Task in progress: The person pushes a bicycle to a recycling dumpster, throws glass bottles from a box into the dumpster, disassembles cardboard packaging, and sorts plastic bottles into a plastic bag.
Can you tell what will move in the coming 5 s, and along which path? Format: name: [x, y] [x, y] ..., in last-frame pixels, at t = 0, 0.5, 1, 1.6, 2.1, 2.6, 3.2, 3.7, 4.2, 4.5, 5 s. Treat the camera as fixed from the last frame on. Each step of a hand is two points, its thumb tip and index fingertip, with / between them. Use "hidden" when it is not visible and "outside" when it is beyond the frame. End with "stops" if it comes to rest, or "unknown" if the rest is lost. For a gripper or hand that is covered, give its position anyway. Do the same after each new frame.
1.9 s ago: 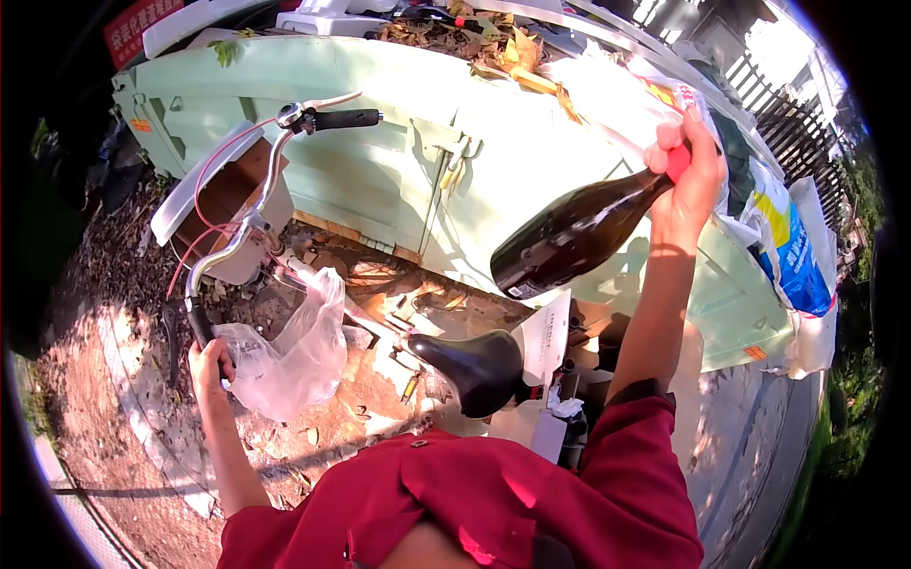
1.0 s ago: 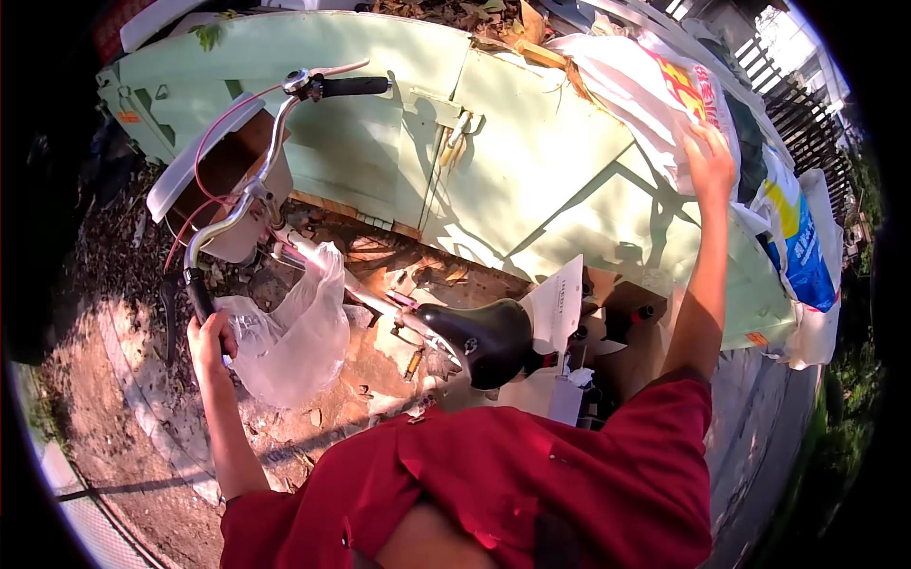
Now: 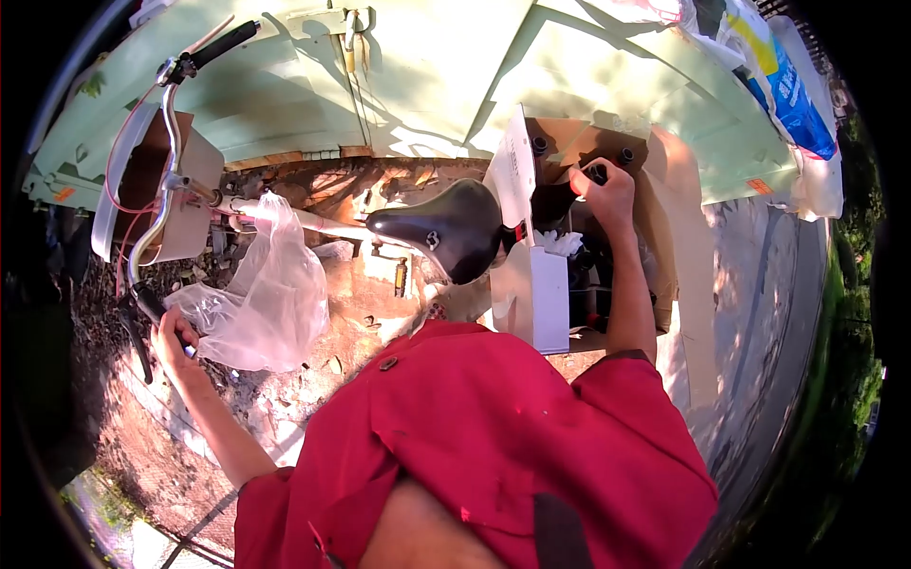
dark glass bottle with red neck: [558, 198] outside outside stops
dark glass bottle with red neck: [539, 147] hidden hidden [541, 146] [563, 142] outside hidden hidden hidden hidden hidden
dark glass bottle with red neck: [623, 156] [623, 156] [623, 156] [623, 156] [623, 156] [623, 156] [616, 157] [611, 158] [641, 140] hidden hidden

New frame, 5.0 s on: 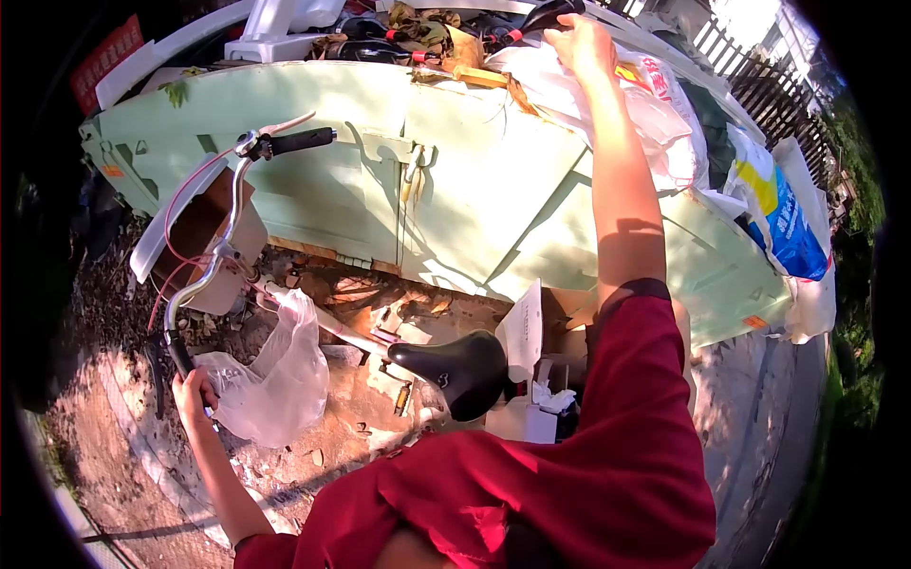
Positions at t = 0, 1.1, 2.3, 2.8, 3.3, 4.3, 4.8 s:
dark glass bottle with red neck: hidden [602, 414] [383, 17] stops
dark glass bottle with red neck: hidden [565, 460] [565, 460] [565, 460] [562, 452] [674, 43] [576, 42]
right hand: [552, 31]/[564, 24] [649, 387]/[650, 392] [460, 57]/[464, 53] [618, 378]/[618, 364] [570, 467]/[587, 455] [780, 31]/[786, 37] [593, 53]/[602, 50]

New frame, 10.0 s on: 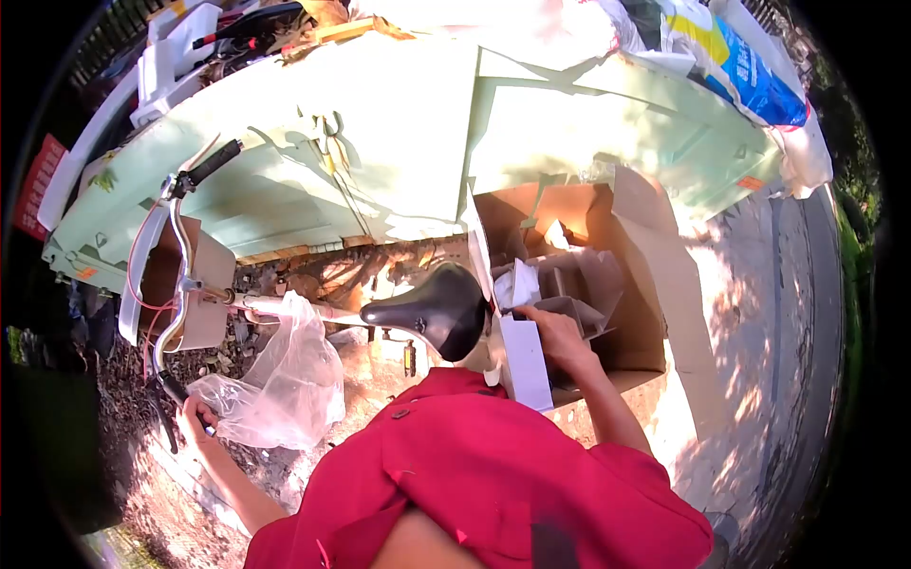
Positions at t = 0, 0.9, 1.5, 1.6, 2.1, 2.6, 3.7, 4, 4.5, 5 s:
dark glass bottle with red neck: [524, 316] outside hidden hidden hidden hidden hidden hidden hidden hidden
dark glass bottle with red neck: hidden hidden hidden hidden hidden [548, 385] outside outside [275, 16] hidden
left hand: [193, 393]/[195, 407] [194, 395]/[196, 406] [195, 396]/[198, 408] [195, 395]/[196, 407] [194, 389]/[194, 403] [194, 390]/[194, 406] [195, 401]/[197, 408] [196, 404]/[199, 412] [190, 398]/[193, 406] [191, 379]/[191, 382]

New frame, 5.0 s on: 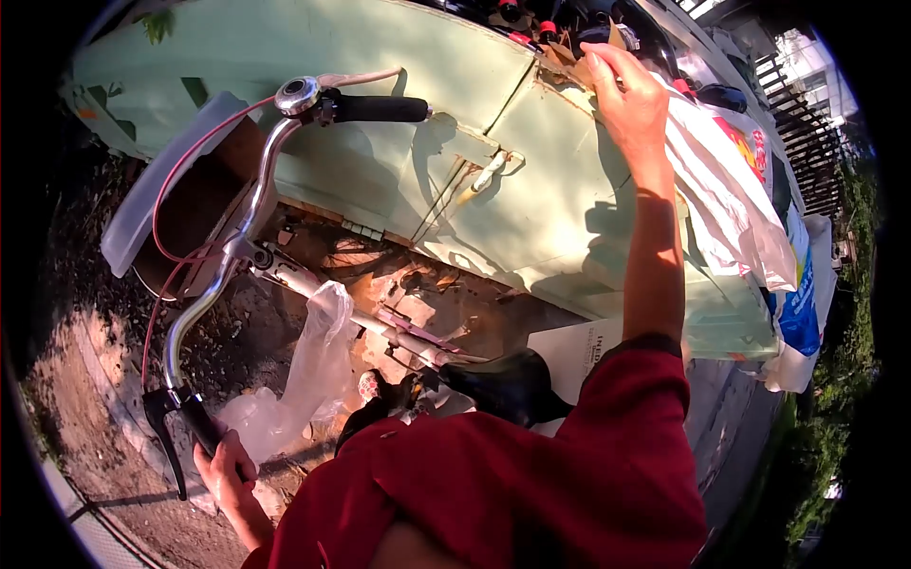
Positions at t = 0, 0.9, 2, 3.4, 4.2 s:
crumpled white paper: hidden [596, 397] [552, 386] hidden hidden
cardboard divider grid: [587, 420] [587, 420] [587, 420] [587, 420] [571, 400]
left hand: [227, 434]/[221, 430] [239, 443]/[235, 462] [233, 434]/[228, 458] [222, 429]/[221, 452] [223, 424]/[222, 445]
right hand: [600, 61]/[597, 52] [593, 420]/[600, 404] [568, 390]/[566, 386] [722, 362]/[725, 328] [583, 387]/[588, 361]

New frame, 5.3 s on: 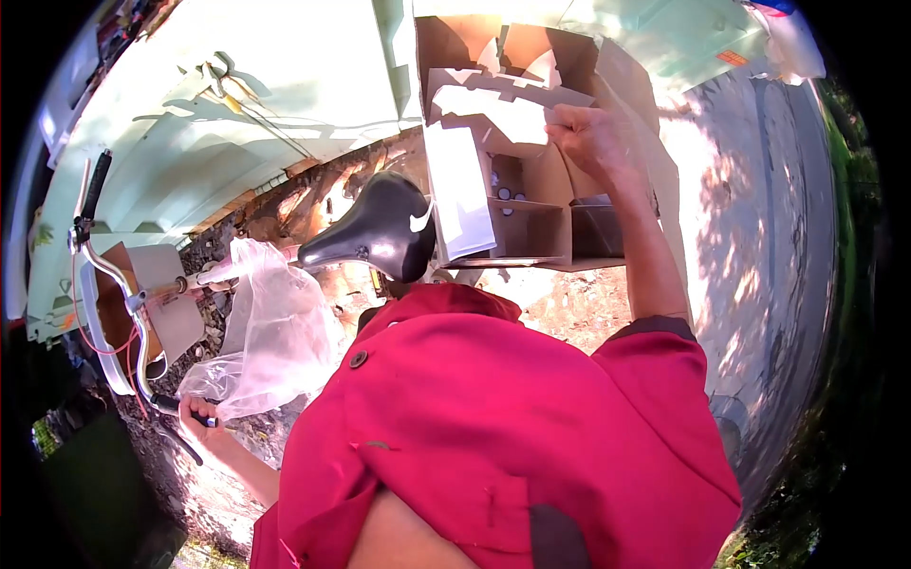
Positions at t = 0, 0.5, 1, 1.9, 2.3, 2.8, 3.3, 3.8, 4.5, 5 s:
cardboard divider grid: [520, 164] [510, 198] [523, 203] [523, 203] [523, 203] [523, 203] [523, 203] [510, 226] [506, 220] [701, 170]
open cardboard box: [530, 154] [472, 218] [429, 285] [587, 193] [549, 210] [523, 253] [541, 276] [543, 238] [532, 222] [548, 245]
pink bicycle with black saddle: [278, 257] [279, 262] [303, 270] [290, 278] [289, 280] [279, 287] stops
translucent plastic bag: [270, 339] [270, 339] [270, 339] [270, 339] [270, 339] [331, 349] [359, 329] [384, 314] [388, 317] [394, 317]
left hand: [183, 392]/[190, 409] [184, 391]/[188, 404] [184, 387]/[188, 397] [258, 384]/[242, 380] [241, 373]/[253, 365] [260, 370]/[273, 363] [412, 313]/[405, 293] [455, 248]/[446, 228] [440, 224]/[427, 223] [441, 235]/[432, 234]
right hand: [554, 125]/[565, 125] [510, 183]/[511, 156] [453, 271]/[483, 209] [470, 291]/[506, 217] [482, 296]/[509, 257] [481, 309]/[483, 293] [482, 342]/[492, 330] [520, 199]/[510, 159] [515, 179]/[512, 174] [786, 180]/[788, 170]

